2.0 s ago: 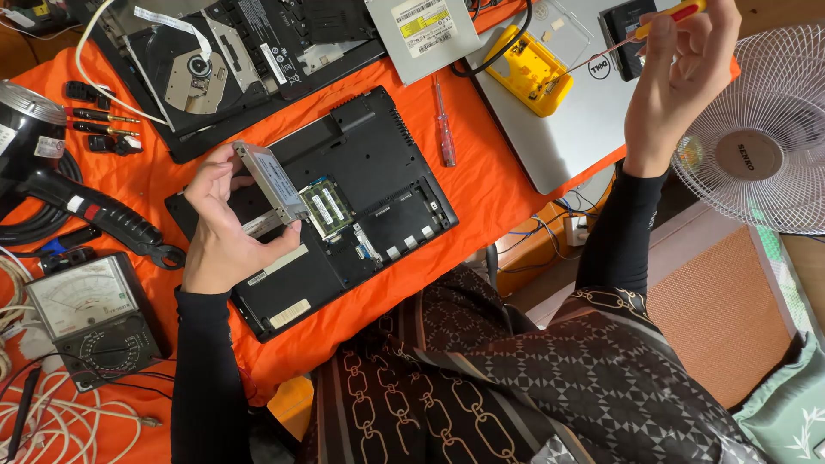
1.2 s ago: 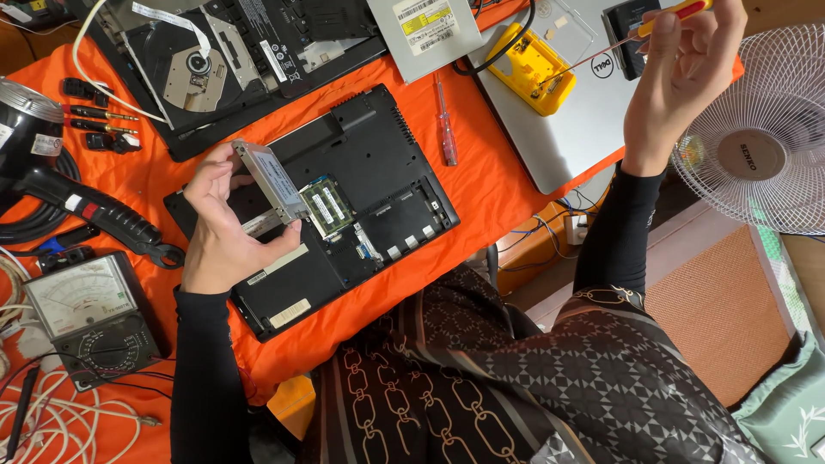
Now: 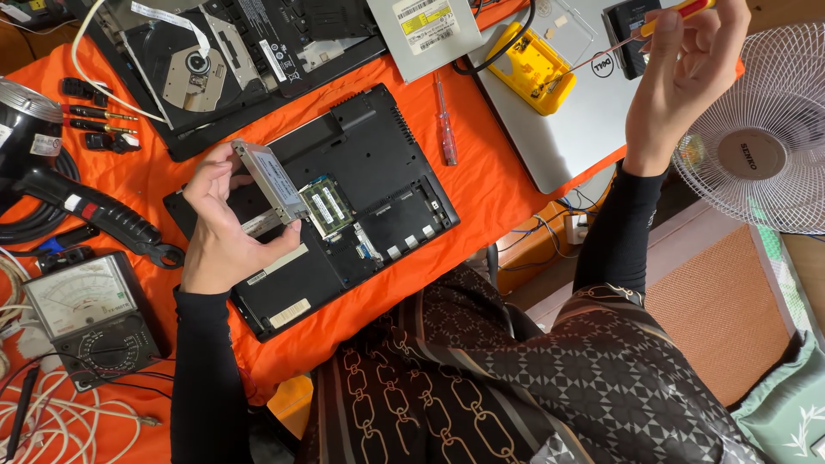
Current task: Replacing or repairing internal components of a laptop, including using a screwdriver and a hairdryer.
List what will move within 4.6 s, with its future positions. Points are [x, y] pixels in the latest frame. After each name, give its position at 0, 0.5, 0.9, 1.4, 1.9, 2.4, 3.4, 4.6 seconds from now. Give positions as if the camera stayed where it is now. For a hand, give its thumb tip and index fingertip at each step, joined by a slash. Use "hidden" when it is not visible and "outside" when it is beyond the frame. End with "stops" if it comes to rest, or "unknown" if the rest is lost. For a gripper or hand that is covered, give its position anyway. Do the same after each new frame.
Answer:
yellow and red handled screwdriver: [639, 34] [637, 35] [634, 35] [636, 37] [639, 43] [634, 44] [640, 39] [627, 53]
right hand: [669, 15]/outside [666, 16]/outside [661, 20]/outside [666, 22]/outside [677, 26]/outside [667, 29]/outside [680, 19]/outside [667, 49]/[681, 39]

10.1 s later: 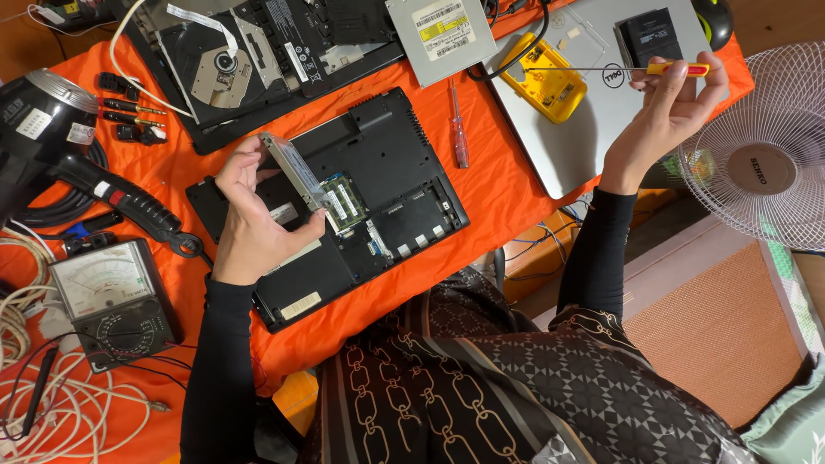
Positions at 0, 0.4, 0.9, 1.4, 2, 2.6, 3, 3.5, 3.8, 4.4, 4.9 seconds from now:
yellow and red handled screwdriver: [639, 70] [640, 69] [632, 70] [619, 66] [611, 62] [618, 57] outside outside outside [291, 10] [279, 20]
laptop drive in metal caddy: [294, 171] [293, 171] [295, 172] [293, 172] [293, 174] [282, 175] [281, 177] [248, 171] [218, 169] stops
left hand: [320, 209]/[263, 158] [320, 209]/[260, 158] [320, 208]/[260, 157] [320, 208]/[260, 158] [318, 209]/[258, 160] [312, 210]/[239, 159] [314, 211]/[236, 159] [291, 204]/[192, 164] [270, 200]/[155, 163] stops
right hand: [683, 68]/[701, 54] [685, 68]/[701, 55] [676, 68]/[693, 53] [660, 59]/[675, 49] [653, 55]/[665, 48] [672, 50]/[681, 45] outside outside outside outside outside

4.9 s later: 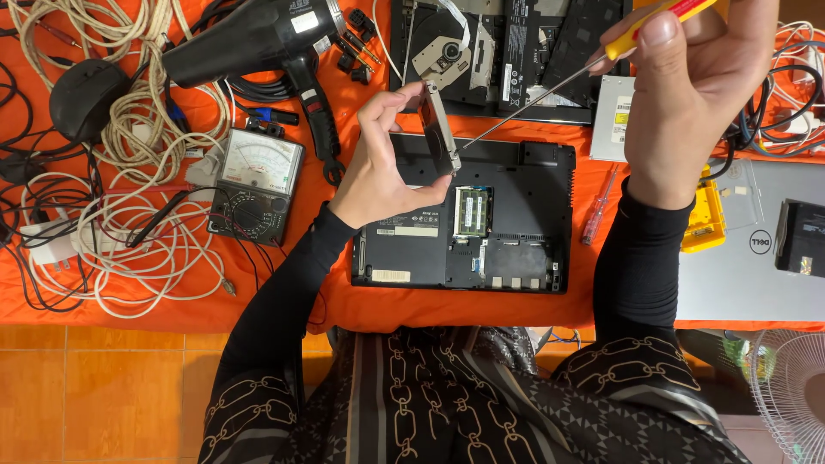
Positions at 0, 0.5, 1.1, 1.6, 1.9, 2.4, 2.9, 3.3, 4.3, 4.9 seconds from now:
yellow and red handled screwdriver: [603, 57] [602, 59] [534, 89] [505, 123] [508, 128] [497, 147] [499, 134] [497, 148] [520, 125] [519, 123]
laptop drive in metal caddy: [438, 129] [437, 131] [444, 138] [445, 144] [446, 146] [451, 161] [452, 159] [453, 162] [452, 142] [446, 147]
left hand: [447, 180]/[404, 101] [446, 179]/[404, 99] [449, 183]/[414, 107] [449, 187]/[413, 103] [448, 188]/[417, 106] [448, 186]/[414, 113] [451, 188]/[419, 109] [448, 186]/[416, 107] [451, 187]/[427, 112] [445, 193]/[456, 130]
right hand: [658, 24]/outside [657, 34]/outside [528, 82]/[555, 20] [499, 126]/[493, 92] [499, 137]/[493, 98] [487, 152]/[477, 115] [489, 147]/[479, 106] [490, 156]/[482, 113] [502, 141]/[506, 99] [524, 119]/[511, 83]

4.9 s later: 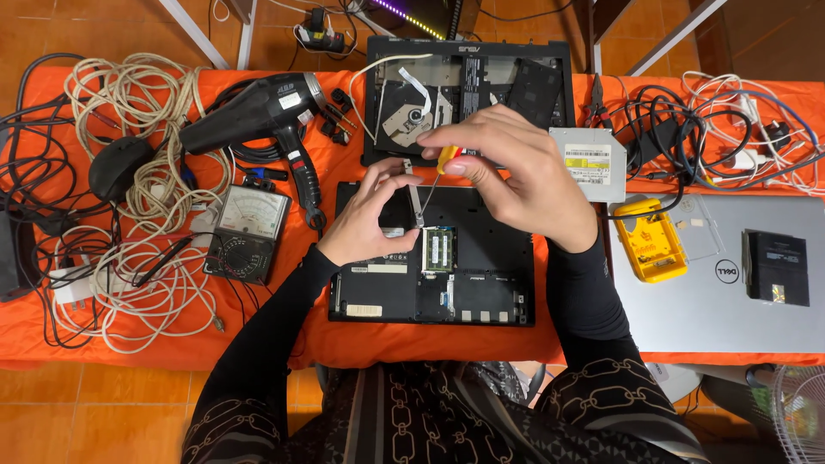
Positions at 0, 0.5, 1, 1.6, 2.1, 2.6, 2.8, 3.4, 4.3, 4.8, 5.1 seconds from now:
right hand: [447, 164]/[431, 138] [445, 171]/[431, 147] [440, 166]/[435, 149] [450, 162]/[430, 145] [444, 179]/[429, 152] [436, 194]/[431, 165] [448, 179]/[435, 141] [447, 186]/[427, 143] [441, 191]/[423, 152] [439, 195]/[429, 160] [464, 179]/[420, 145]

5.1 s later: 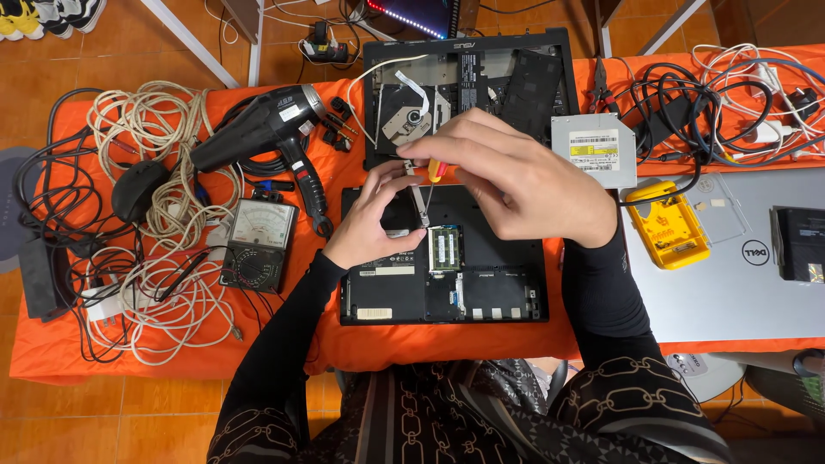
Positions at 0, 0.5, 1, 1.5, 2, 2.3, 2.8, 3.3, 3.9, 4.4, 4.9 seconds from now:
right hand: [461, 179]/[409, 149] [475, 176]/[402, 129] [459, 174]/[395, 120] [439, 160]/[420, 124] [439, 173]/[420, 144] [440, 175]/[413, 151] [440, 181]/[413, 154] [436, 185]/[414, 157] [435, 186]/[416, 151] [441, 185]/[416, 153] [433, 200]/[419, 169]

